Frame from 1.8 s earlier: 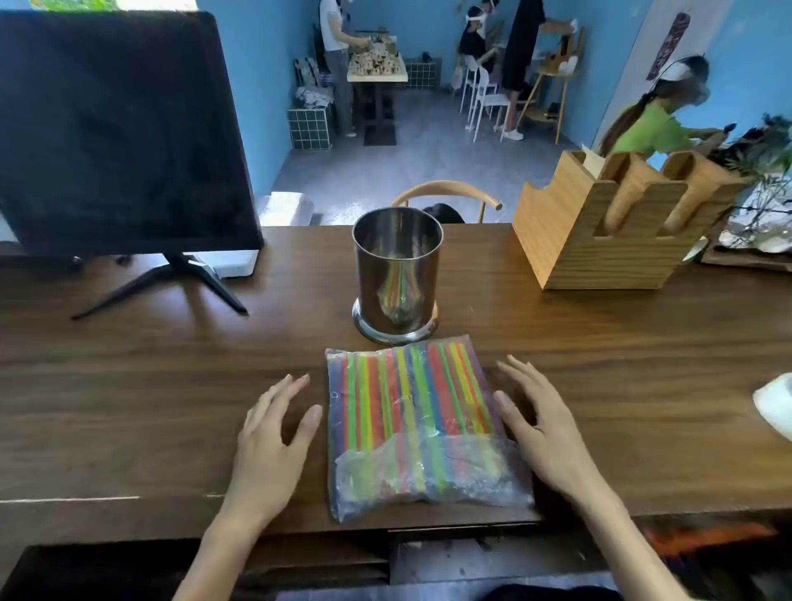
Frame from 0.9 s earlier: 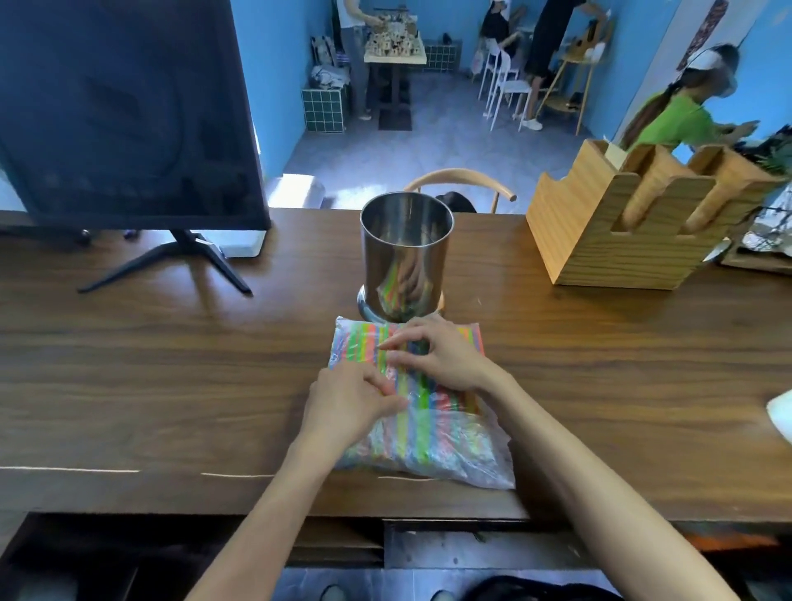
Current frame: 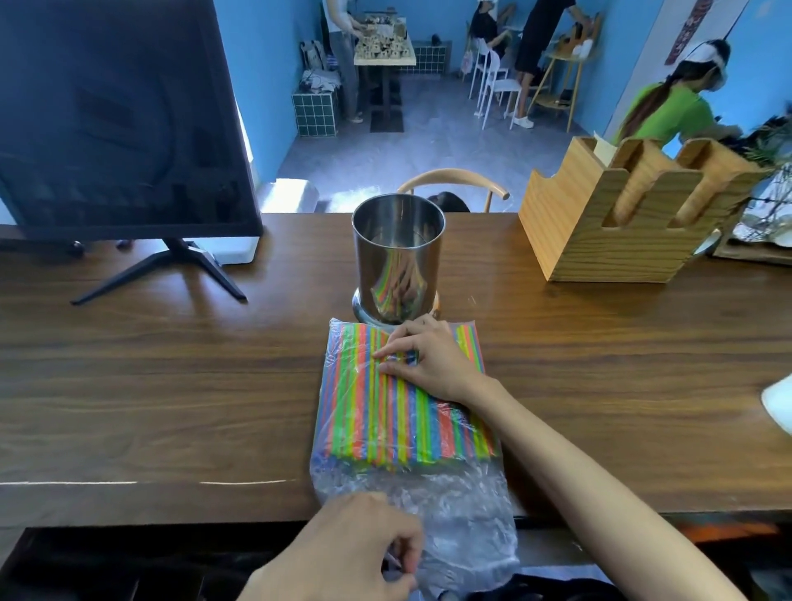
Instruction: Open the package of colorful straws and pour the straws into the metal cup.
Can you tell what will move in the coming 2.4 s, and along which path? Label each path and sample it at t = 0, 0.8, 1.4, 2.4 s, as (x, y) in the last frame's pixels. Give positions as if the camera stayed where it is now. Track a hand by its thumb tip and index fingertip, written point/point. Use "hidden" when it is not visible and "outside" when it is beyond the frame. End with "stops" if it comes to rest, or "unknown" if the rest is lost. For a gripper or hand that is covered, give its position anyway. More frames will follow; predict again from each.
left hand: (426, 563)/(422, 547) (393, 379)/(392, 347) (393, 375)/(392, 347) (303, 403)/(349, 358)
right hand: (376, 364)/(373, 354) (399, 356)/(398, 340) (400, 356)/(398, 340) (491, 412)/(455, 360)

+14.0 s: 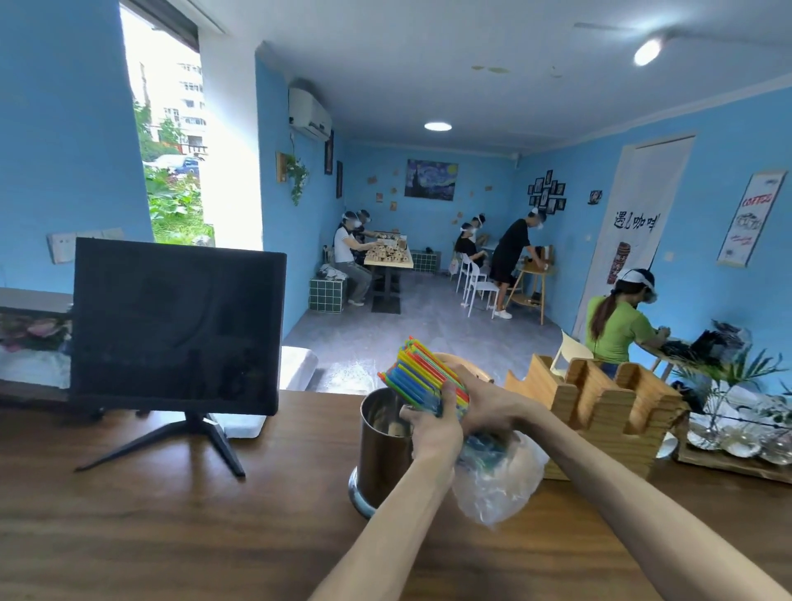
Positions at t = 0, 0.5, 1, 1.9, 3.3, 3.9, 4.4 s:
bundle of colorful straws: hidden (434, 404) (427, 404) (414, 402) (411, 404) stops
clear plastic bag: hidden (498, 460) (493, 445) (486, 439) stops

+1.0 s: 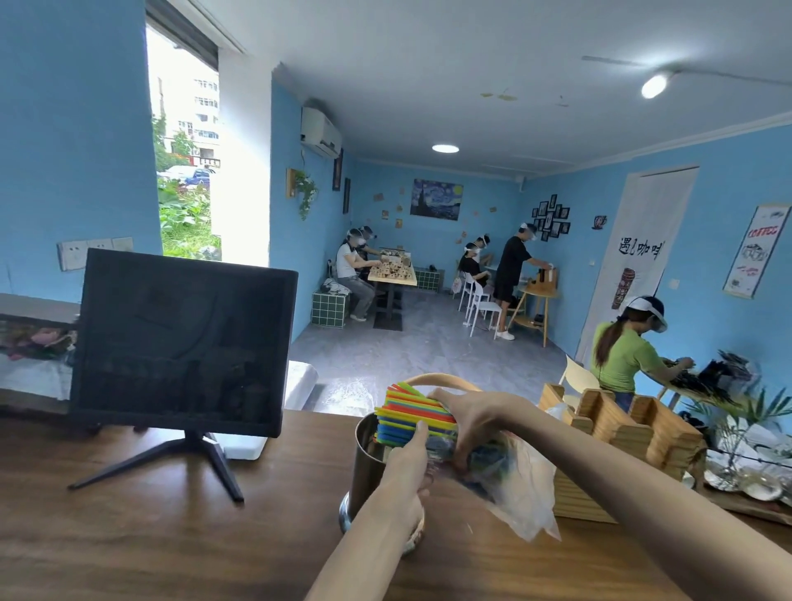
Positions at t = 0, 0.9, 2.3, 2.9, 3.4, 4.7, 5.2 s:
bundle of colorful straws: (438, 434) (425, 432) (422, 434) (415, 437) (417, 436) (428, 432) (433, 429)
clear plastic bag: (507, 481) (500, 474) (501, 473) (498, 475) (500, 476) (504, 448) (487, 439)
left hand: (425, 429)/(429, 448) (439, 446)/(420, 366) (398, 469)/(425, 404) (388, 460)/(422, 406) (388, 452)/(425, 414) (413, 461)/(422, 407) (413, 463)/(420, 412)
right hand: (455, 466)/(428, 398) (444, 470)/(416, 403) (429, 466)/(422, 394) (433, 467)/(419, 399) (435, 468)/(422, 399) (440, 455)/(426, 400) (449, 417)/(458, 378)

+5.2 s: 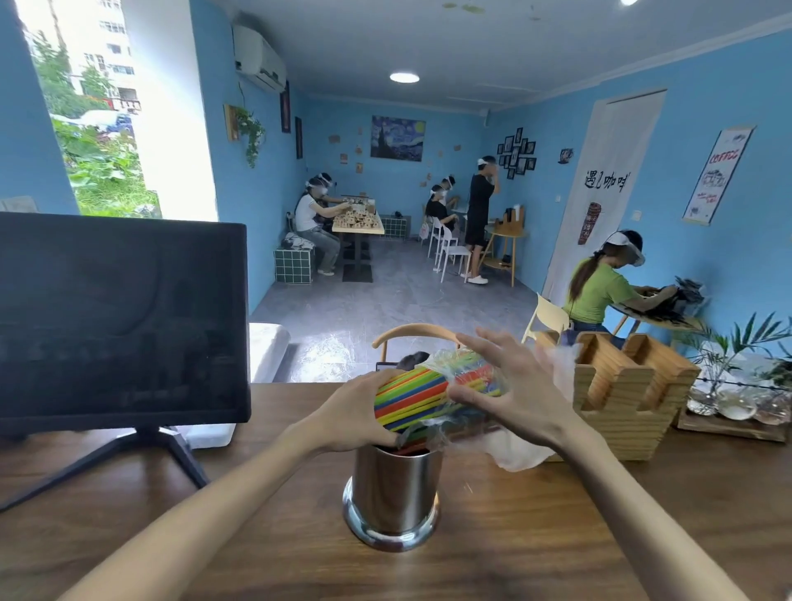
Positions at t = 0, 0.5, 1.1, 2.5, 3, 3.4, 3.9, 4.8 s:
bundle of colorful straws: (429, 399) (444, 402) (455, 398) (467, 388) (473, 391) (478, 389) (478, 391) (460, 404)
clear plastic bag: (495, 406) (484, 408) (486, 397) (491, 376) (488, 373) (495, 366) (497, 357) (473, 369)
left hand: (409, 437)/(411, 379) (423, 440)/(430, 369) (455, 434)/(441, 372) (482, 418)/(450, 361) (481, 419)/(464, 354) (484, 421)/(469, 357) (459, 406)/(458, 375) (430, 399)/(445, 376)
right hand: (451, 388)/(454, 338) (487, 366)/(482, 351) (495, 348)/(488, 340) (491, 333)/(482, 335) (476, 343)/(484, 332) (487, 333)/(489, 347) (493, 327)/(501, 323) (459, 346)/(482, 314)

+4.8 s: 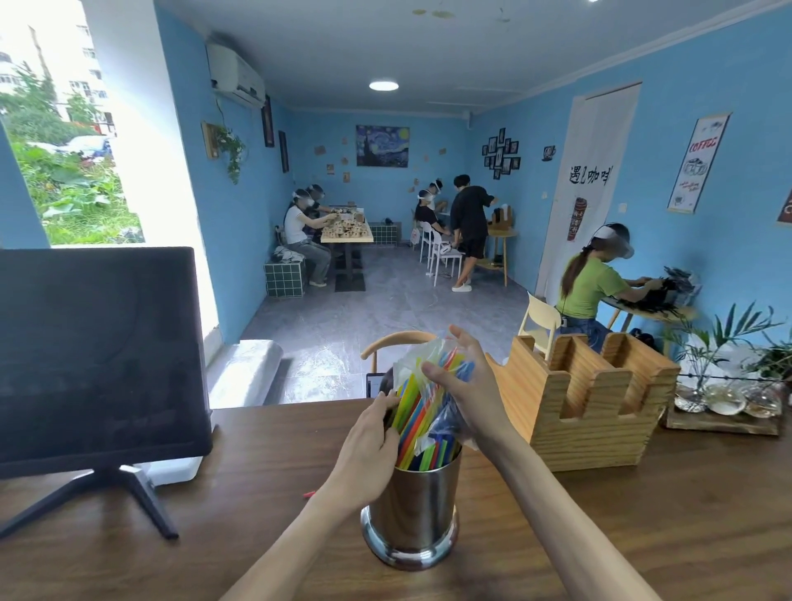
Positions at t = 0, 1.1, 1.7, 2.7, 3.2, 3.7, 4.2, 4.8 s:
bundle of colorful straws: (424, 424) (408, 436) (409, 439) (403, 452) (411, 444) (415, 443) (426, 441) (428, 450)
clear plastic bag: (436, 387) (423, 386) (434, 392) (411, 339) (449, 267) (439, 321) (433, 299) (514, 240)
left hand: (394, 420)/(410, 395) (430, 428)/(390, 369) (418, 411)/(389, 358) (425, 481)/(370, 383) (426, 466)/(394, 375) (443, 449)/(416, 403) (461, 428)/(423, 448) (435, 414)/(419, 432)
right hand: (418, 363)/(445, 327) (414, 369)/(393, 365) (474, 337)/(463, 320) (428, 280)/(411, 271) (494, 210)/(476, 197) (477, 276)/(462, 269) (473, 260)/(454, 244) (577, 227)/(566, 196)

